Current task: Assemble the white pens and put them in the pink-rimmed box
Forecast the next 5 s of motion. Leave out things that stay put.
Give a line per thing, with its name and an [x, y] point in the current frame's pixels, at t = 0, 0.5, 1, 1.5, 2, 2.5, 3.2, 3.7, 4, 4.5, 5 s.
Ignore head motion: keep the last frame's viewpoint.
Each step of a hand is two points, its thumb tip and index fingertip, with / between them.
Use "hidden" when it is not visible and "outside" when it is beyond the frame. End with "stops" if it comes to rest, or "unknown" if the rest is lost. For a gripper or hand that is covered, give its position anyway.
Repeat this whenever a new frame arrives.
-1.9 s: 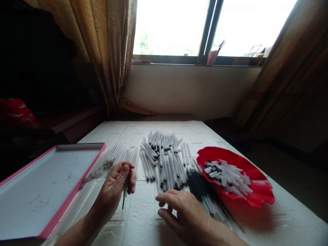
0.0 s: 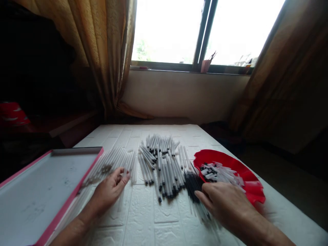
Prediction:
translucent white pen: hidden hidden hidden hidden hidden [140, 190] [146, 209] [152, 229] [151, 222] [145, 221] [148, 221]
small black pen end plug: hidden hidden hidden hidden hidden hidden [147, 221] [165, 231] [170, 223] [165, 218] [167, 219]
left hand: [129, 175]/[127, 175] [91, 200]/[97, 185] [92, 196]/[98, 185] [152, 168]/[152, 159] [154, 185]/[156, 174] [135, 183]/[145, 184] [144, 199]/[147, 205] [146, 228]/[152, 226] [145, 223]/[145, 219] [140, 226]/[139, 222] [141, 224]/[140, 225]
right hand: [198, 192]/[206, 202] [179, 215]/[186, 227] [172, 212]/[180, 222] [174, 188]/[178, 200] [178, 185]/[182, 199] [176, 187]/[181, 201] [172, 207]/[176, 223] [169, 234]/[166, 235] [171, 226]/[167, 230] [166, 215]/[161, 216] [166, 216]/[166, 234]

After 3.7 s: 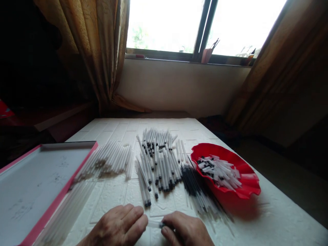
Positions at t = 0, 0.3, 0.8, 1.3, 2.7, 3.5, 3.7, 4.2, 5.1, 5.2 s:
translucent white pen: [148, 223] [147, 217] [141, 215] [144, 216] [144, 207] [144, 204] [142, 202] [142, 202] [144, 206] [145, 205]
small black pen end plug: [161, 225] [167, 217] [162, 212] [163, 213] [166, 202] [167, 199] [183, 177] hidden hidden hidden
left hand: [141, 225]/[148, 221] [140, 219]/[140, 214] [135, 222]/[135, 217] [136, 219]/[136, 219] [133, 215]/[134, 207] [132, 210]/[135, 204] [131, 207]/[134, 204] [131, 209]/[135, 203] [134, 212]/[138, 206] [133, 212]/[138, 206]
right hand: [165, 227]/[162, 228] [167, 220]/[163, 223] [162, 210]/[157, 211] [162, 210]/[163, 227] [165, 204]/[160, 204] [168, 200]/[163, 200] [186, 180]/[181, 175] [209, 172]/[203, 168] [169, 206]/[162, 206] [172, 203]/[164, 204]

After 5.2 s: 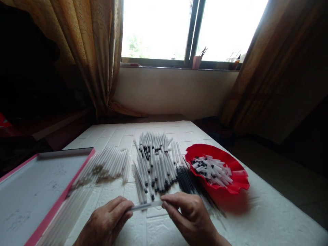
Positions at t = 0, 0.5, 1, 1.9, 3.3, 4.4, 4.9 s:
translucent white pen: [141, 206] [133, 190] [134, 190] [132, 203] [142, 212] [140, 231] [96, 186]
left hand: [130, 214]/[134, 208] [126, 203]/[126, 196] [126, 205]/[127, 194] [125, 204]/[128, 199] [133, 214]/[135, 214] unknown
right hand: [165, 202]/[159, 204] [204, 192]/[197, 189] [205, 209]/[193, 208] [153, 210]/[153, 214] [152, 210]/[154, 215] [146, 237]/[158, 225] [195, 151]/[204, 158]

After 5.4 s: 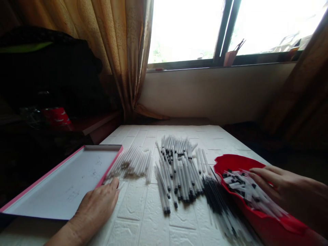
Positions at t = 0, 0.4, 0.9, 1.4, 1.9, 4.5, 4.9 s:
left hand: [114, 189]/[116, 191] [119, 184]/[116, 190] [155, 187]/[161, 180] [165, 193]/[168, 182] [170, 203]/[171, 193] unknown
right hand: [252, 181]/[244, 178] [188, 203]/[191, 216] [187, 191]/[188, 201] [189, 194]/[188, 201] [185, 212]/[185, 216] [183, 204]/[181, 208] [183, 205]/[180, 203]

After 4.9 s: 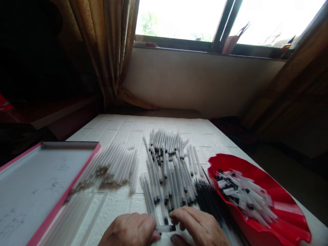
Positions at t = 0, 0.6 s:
right hand: [177, 233]/[171, 223] [179, 227]/[174, 230]

